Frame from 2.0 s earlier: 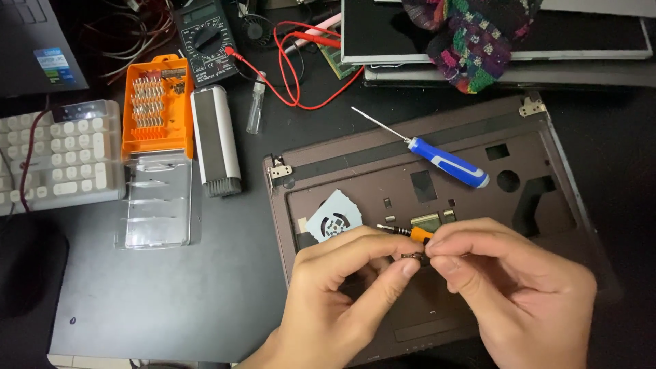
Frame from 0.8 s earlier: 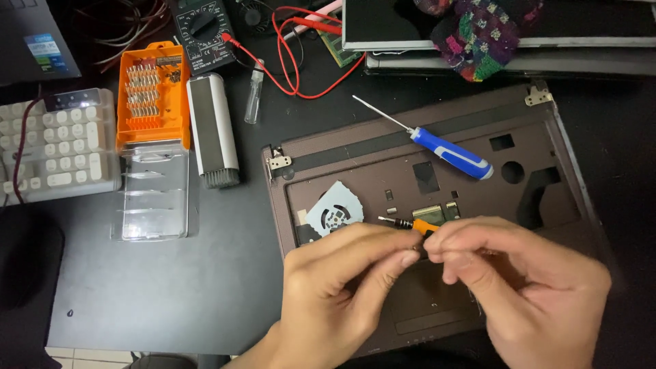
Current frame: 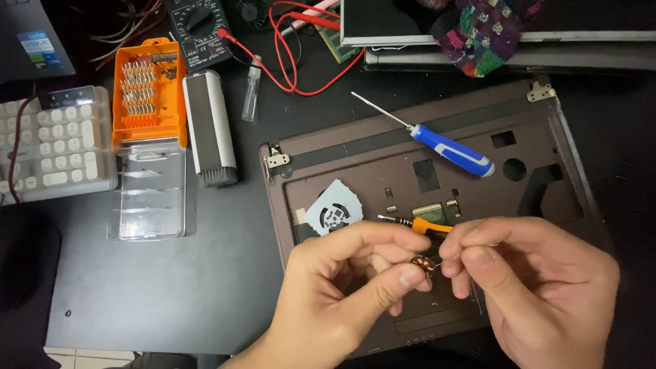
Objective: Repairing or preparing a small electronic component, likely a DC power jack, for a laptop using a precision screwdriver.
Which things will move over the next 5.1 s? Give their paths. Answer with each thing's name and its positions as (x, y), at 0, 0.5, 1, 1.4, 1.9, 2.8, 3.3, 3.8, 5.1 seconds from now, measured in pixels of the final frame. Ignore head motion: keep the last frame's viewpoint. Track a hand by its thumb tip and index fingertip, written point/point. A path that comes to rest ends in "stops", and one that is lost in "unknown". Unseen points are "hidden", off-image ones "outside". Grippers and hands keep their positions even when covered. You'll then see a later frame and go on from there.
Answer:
small copper-wound motor stator: (422, 264) (425, 277) (422, 268) (419, 258) (405, 250) (410, 263) (413, 273) (402, 254) (401, 264)
thin copper wire: (439, 263) (436, 267) (433, 270) (425, 259) (421, 259) (428, 257) (432, 269) (428, 255) (430, 260)
left hand: (416, 274)/(425, 245) (416, 284)/(425, 261) (419, 275)/(423, 259) (412, 262)/(413, 250) (404, 258)/(401, 247) (407, 271)/(406, 257) (414, 277)/(415, 268) (411, 263)/(401, 254) (406, 268)/(402, 265)
right hand: (467, 254)/(463, 242) (444, 281)/(441, 271) (435, 272)/(434, 269) (432, 257)/(434, 260) (432, 263)/(435, 267) (443, 257)/(442, 263) (450, 259)/(447, 265) (453, 265)/(448, 270) (463, 255)/(455, 256)

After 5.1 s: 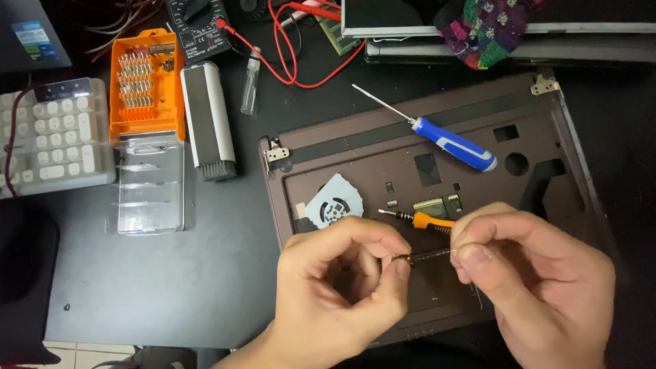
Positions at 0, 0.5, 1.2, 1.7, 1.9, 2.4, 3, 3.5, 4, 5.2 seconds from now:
small copper-wound motor stator: (403, 258) (400, 257) (394, 233) (402, 254) (409, 270) (401, 252) (394, 236) (390, 229) (415, 273) (375, 232)
thin copper wire: (433, 254) (434, 252) (428, 242) (441, 244) (443, 254) (437, 251) (439, 241) (438, 237) (447, 258) (435, 236)
left hand: (408, 262)/(404, 259) (412, 257)/(415, 255) (396, 241)/(380, 241) (396, 255)/(395, 249) (404, 268)/(410, 260) (403, 254)/(402, 250) (389, 245)/(377, 242) (383, 238)/(374, 235) (412, 272)/(414, 264) (370, 237)/(359, 236)
right hand: (466, 249)/(457, 251) (462, 247)/(456, 251) (466, 250)/(459, 259) (480, 241)/(474, 239) (483, 238)/(479, 234) (485, 244)/(477, 242) (484, 244)/(479, 241) (485, 242)/(476, 242) (503, 230)/(494, 227) (493, 241)/(486, 241)

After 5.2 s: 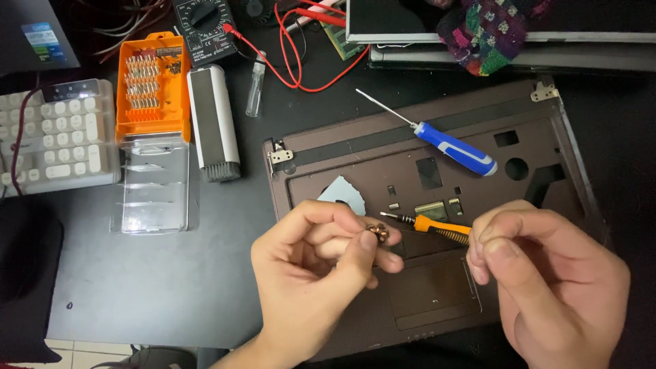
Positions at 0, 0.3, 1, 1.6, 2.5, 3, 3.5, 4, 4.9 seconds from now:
small copper-wound motor stator: (377, 234) (405, 278) (390, 232) (373, 232) (389, 252) (379, 234) (371, 218) (392, 252) (383, 240)
thin copper wire: (436, 239) (450, 258) (443, 234) (440, 238) (450, 249) hidden hidden hidden hidden
left hand: (373, 239)/(362, 237) (402, 272)/(399, 266) (388, 236)/(393, 218) (369, 231)/(378, 225) (392, 249)/(408, 245) (397, 247)/(410, 241) (367, 225)/(362, 215) (381, 250)/(396, 237) (370, 238)/(378, 228)
right hand: (493, 244)/(486, 244) (508, 229)/(500, 228) (519, 231)/(509, 226) (518, 227)/(510, 224) (534, 217)/(524, 223) (552, 221)/(542, 213) (540, 236)/(535, 229) (556, 211)/(547, 208) (617, 200)/(529, 210)

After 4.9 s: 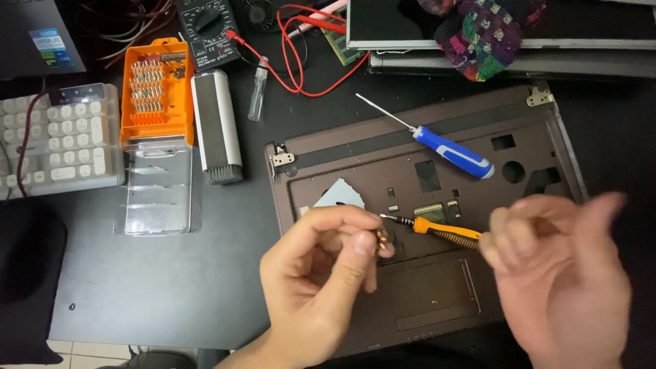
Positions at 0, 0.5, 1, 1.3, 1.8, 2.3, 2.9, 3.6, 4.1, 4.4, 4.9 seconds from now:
small copper-wound motor stator: (380, 240) (332, 221) (370, 244) (399, 262) (420, 263) (396, 249) (428, 294) (392, 256) (388, 247) (394, 261) (422, 289)
thin copper wire: hidden hidden hidden hidden (429, 256) (410, 258) (438, 277) (416, 258) (406, 267) (421, 256) (440, 271)
left hand: (368, 238)/(375, 228) (316, 217)/(325, 206) (357, 243)/(361, 226) (386, 257)/(394, 246) (410, 270)/(422, 255) (396, 255)/(387, 250) (425, 294)/(423, 281) (393, 255)/(381, 253) (388, 255)/(371, 256) (386, 260)/(381, 256) (421, 284)/(421, 275)
right hand: (606, 201)/(521, 211) (596, 190)/(620, 159) (508, 291)/(462, 273) (446, 253)/(418, 230) (438, 249)/(430, 263) (425, 260)/(422, 268) (453, 254)/(439, 263) (442, 257)/(436, 263) (425, 280)/(423, 281) (451, 246)/(443, 256) (470, 241)/(460, 248)

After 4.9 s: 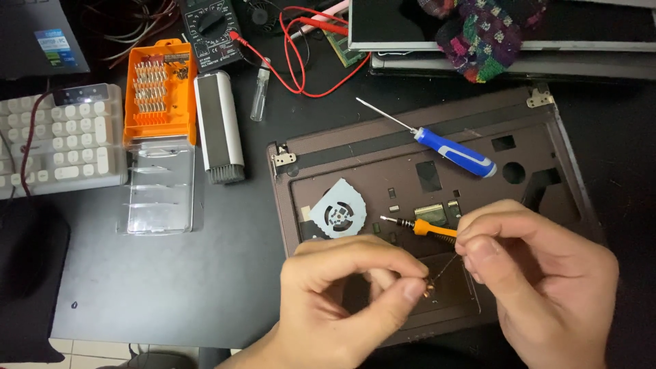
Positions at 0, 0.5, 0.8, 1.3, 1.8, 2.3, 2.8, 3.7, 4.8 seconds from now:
small copper-wound motor stator: (426, 287) (406, 254) (388, 247) (402, 271) (426, 286) (410, 253) (422, 254) (430, 282) (411, 258)
thin copper wire: (444, 270) (435, 253) (423, 250) (432, 256) (450, 266) (442, 247) (439, 254) (434, 266) (429, 256)
left hand: (425, 282)/(425, 273) (406, 252)/(403, 247) (382, 243)/(375, 246) (394, 268)/(392, 263) (425, 279)/(426, 277) (405, 251)/(408, 251) (416, 263)/(417, 252) (429, 281)/(428, 274) (398, 265)/(400, 251)
right hand: (473, 240)/(463, 247) (475, 244)/(463, 257) (464, 249)/(456, 256) (467, 241)/(457, 248) (484, 234)/(473, 239) (488, 231)/(478, 236) (426, 261)/(422, 248) (442, 255)/(437, 259) (449, 256)/(441, 261)

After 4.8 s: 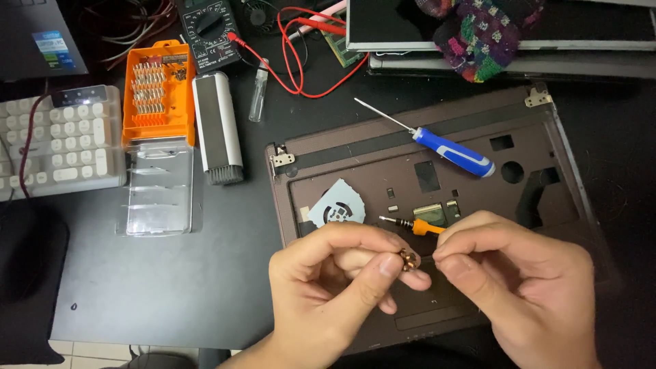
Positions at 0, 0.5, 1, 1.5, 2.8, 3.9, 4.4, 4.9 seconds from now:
small copper-wound motor stator: (408, 259) (414, 272) (427, 274) (397, 245) (398, 243) (425, 283) (386, 235) (408, 277)
thin copper wire: (426, 257) (434, 259) (442, 261) (426, 250) (435, 243) (453, 260) (438, 241) (453, 256)
left hand: (395, 266)/(397, 252) (404, 272)/(406, 264) (422, 269)/(427, 265) (392, 245)/(388, 244) (393, 242)/(392, 237) (428, 278)/(428, 278) (376, 235)/(375, 232) (402, 270)/(405, 266)
right hand: (447, 258)/(439, 262) (456, 247)/(449, 254) (463, 249)/(455, 253) (456, 250)/(450, 257) (473, 240)/(467, 249) (486, 228)/(480, 231) (484, 230)/(481, 237) (505, 218)/(497, 224)

